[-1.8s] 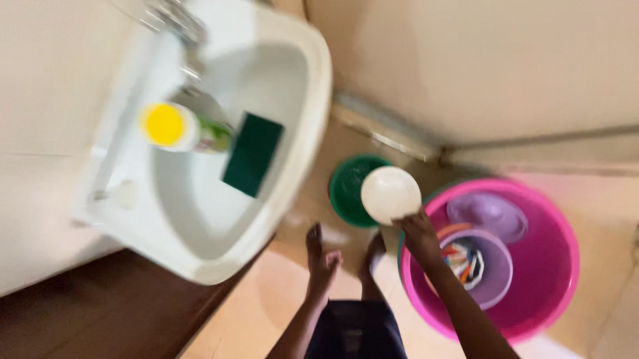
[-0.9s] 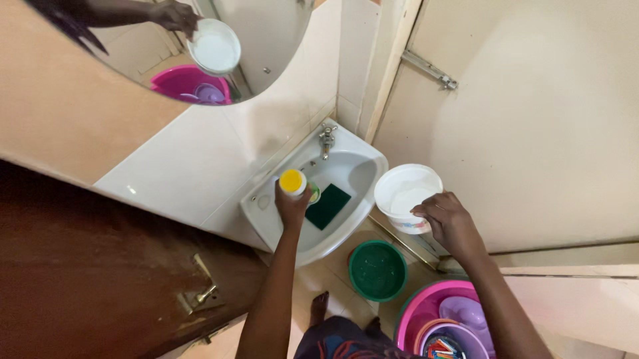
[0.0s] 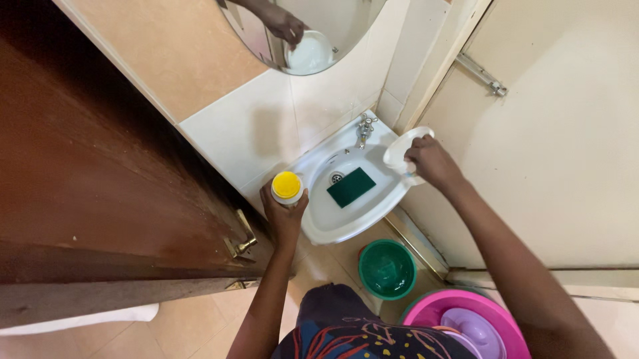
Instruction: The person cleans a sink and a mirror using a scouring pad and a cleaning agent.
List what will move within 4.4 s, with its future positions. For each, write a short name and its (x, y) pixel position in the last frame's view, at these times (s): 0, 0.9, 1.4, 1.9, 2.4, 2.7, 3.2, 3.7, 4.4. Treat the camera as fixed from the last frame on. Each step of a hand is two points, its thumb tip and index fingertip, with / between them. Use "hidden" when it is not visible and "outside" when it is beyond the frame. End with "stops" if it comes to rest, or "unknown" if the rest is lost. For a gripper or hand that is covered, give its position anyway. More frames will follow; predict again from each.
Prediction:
white plastic bowl with flower print: (407, 153) (366, 151) (409, 183) (405, 158) (425, 248) (392, 290) (392, 257) (380, 276) (380, 276)
green cleaning powder bottle with yellow cap: (288, 189) (283, 184) (314, 174) (324, 176) (361, 182) (386, 184) (369, 178) (376, 194) (377, 214)
left hand: (306, 191)/(278, 179) (304, 189)/(276, 177) (330, 181)/(303, 165) (335, 183)/(309, 167) (356, 192)/(332, 173) (370, 202)/(353, 179) (362, 198)/(344, 177) (381, 223)/(367, 187) (387, 223)/(366, 192)
right hand: (413, 165)/(406, 158) (379, 160)/(377, 160) (394, 213)/(395, 213) (374, 185)/(378, 183) (429, 253)/(426, 247) (400, 280)/(398, 280) (385, 256)/(393, 248) (353, 213)/(360, 183) (387, 198)/(374, 191)

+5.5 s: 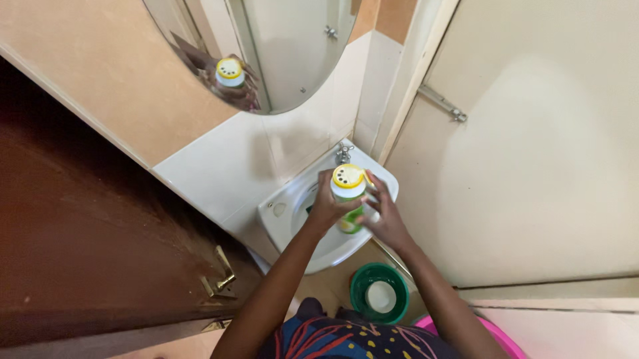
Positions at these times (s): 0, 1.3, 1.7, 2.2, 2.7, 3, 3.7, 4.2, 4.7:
green cleaning powder bottle with yellow cap: (348, 197) (390, 188) (358, 167) (347, 153) (354, 198) (395, 200) (394, 216) (361, 176) (400, 202)
green scouring pad: (310, 209) (300, 190) (277, 199) (260, 206) (270, 204) (283, 203) (290, 198) (284, 198) (290, 197)
left hand: (363, 201)/(344, 175) (276, 209)/(276, 203) (253, 216)/(252, 215) (237, 227)/(237, 227) (246, 224)/(246, 223) (260, 218)/(261, 219) (267, 215)/(266, 213) (261, 217)/(260, 216) (266, 218)/(272, 202)
right hand: (357, 210)/(367, 172) (378, 202)/(359, 170) (346, 183)/(330, 148) (337, 166)/(321, 134) (346, 215)/(323, 184) (380, 220)/(364, 185) (376, 225)/(369, 191) (345, 191)/(337, 156) (383, 215)/(378, 180)

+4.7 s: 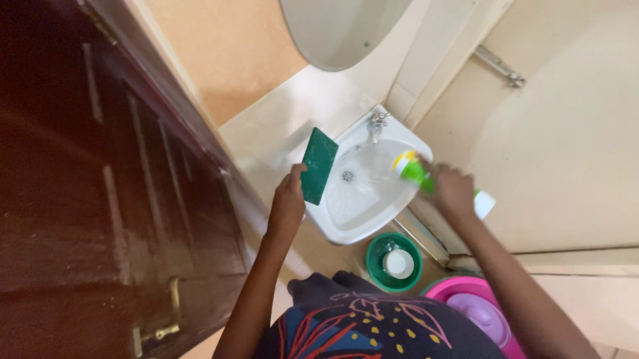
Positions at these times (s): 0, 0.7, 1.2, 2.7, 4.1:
green cleaning powder bottle with yellow cap: (442, 184) (446, 202) (445, 173) (425, 192) (396, 344)
green scouring pad: (318, 166) (328, 163) (333, 167) (413, 144) (384, 310)
left hand: (295, 187)/(303, 170) (308, 189)/(317, 179) (313, 187)/(325, 181) (414, 194)/(392, 176) (373, 343)/(378, 317)
right hand: (419, 196)/(420, 157) (418, 209)/(425, 169) (418, 178)/(443, 139) (378, 199)/(417, 166) (385, 344)/(405, 340)

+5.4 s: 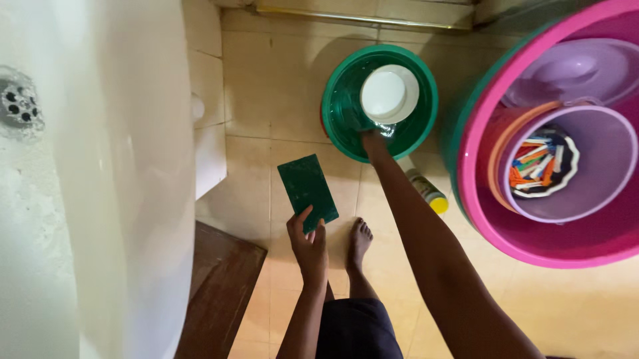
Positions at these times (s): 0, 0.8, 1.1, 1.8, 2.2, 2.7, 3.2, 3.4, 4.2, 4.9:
white plastic bowl with flower print: (388, 94) (377, 97) (380, 111) outside hidden hidden hidden hidden (311, 144) (311, 144)
green scouring pad: (308, 191) (317, 164) (323, 156) outside outside outside (116, 182) (125, 163) (6, 198) (75, 145)
left hand: (321, 222)/(312, 209) (310, 198)/(314, 178) (322, 191)/(322, 175) outside outside outside outside (38, 116)/(17, 106) (16, 242)/outside (111, 114)/(107, 96)
right hand: (364, 139)/(365, 138) (386, 120)/(369, 103) (357, 123)/(351, 120) (485, 272)/(451, 248) outside unknown

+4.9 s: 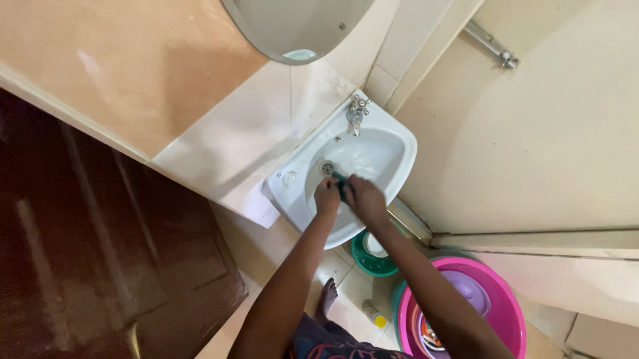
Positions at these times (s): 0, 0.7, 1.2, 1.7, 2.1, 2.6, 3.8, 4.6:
green scouring pad: (341, 184) (384, 163) (366, 174) (341, 185) (333, 174) (329, 197) (357, 167) (386, 164)
left hand: (333, 183)/(336, 179) (329, 184)/(326, 174) (308, 192)/(320, 179) (309, 188)/(320, 178) (307, 187)/(318, 176) (310, 186)/(319, 178) (307, 190)/(319, 180) (303, 191)/(314, 183)
right hand: (344, 188)/(349, 183) (367, 174)/(363, 171) (354, 182)/(354, 171) (334, 201)/(332, 186) (322, 185)/(331, 165) (326, 213)/(317, 193) (348, 183)/(349, 160) (368, 188)/(374, 174)

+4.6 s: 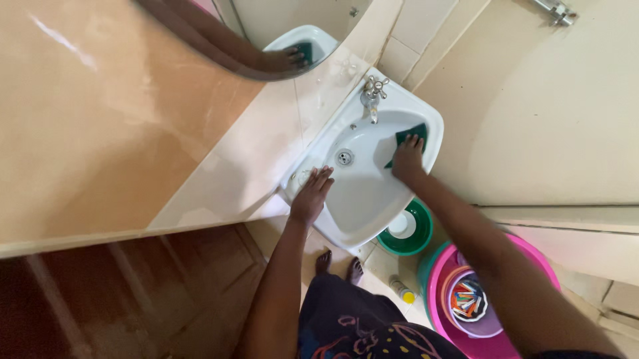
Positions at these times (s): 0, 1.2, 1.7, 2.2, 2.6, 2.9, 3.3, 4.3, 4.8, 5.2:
green scouring pad: (408, 144) (355, 165) (412, 153) (373, 187) (352, 156) (325, 205) (323, 164) (351, 105) (314, 158) (315, 183)
left hand: (320, 191)/(331, 180) (325, 190)/(336, 180) (322, 192)/(333, 180) (323, 192)/(334, 180) (321, 189)/(335, 175) (302, 189)/(310, 173) (297, 190)/(302, 171) (302, 179)/(304, 162) (293, 178)/(298, 163) (287, 191)/(292, 178)
right hand: (389, 173)/(395, 156) (358, 186)/(354, 164) (402, 173)/(399, 156) (370, 203)/(366, 185) (343, 169)/(340, 147) (328, 227)/(319, 201) (317, 170)/(316, 149) (340, 126)/(347, 98) (300, 170)/(311, 142) (318, 214)/(299, 180)

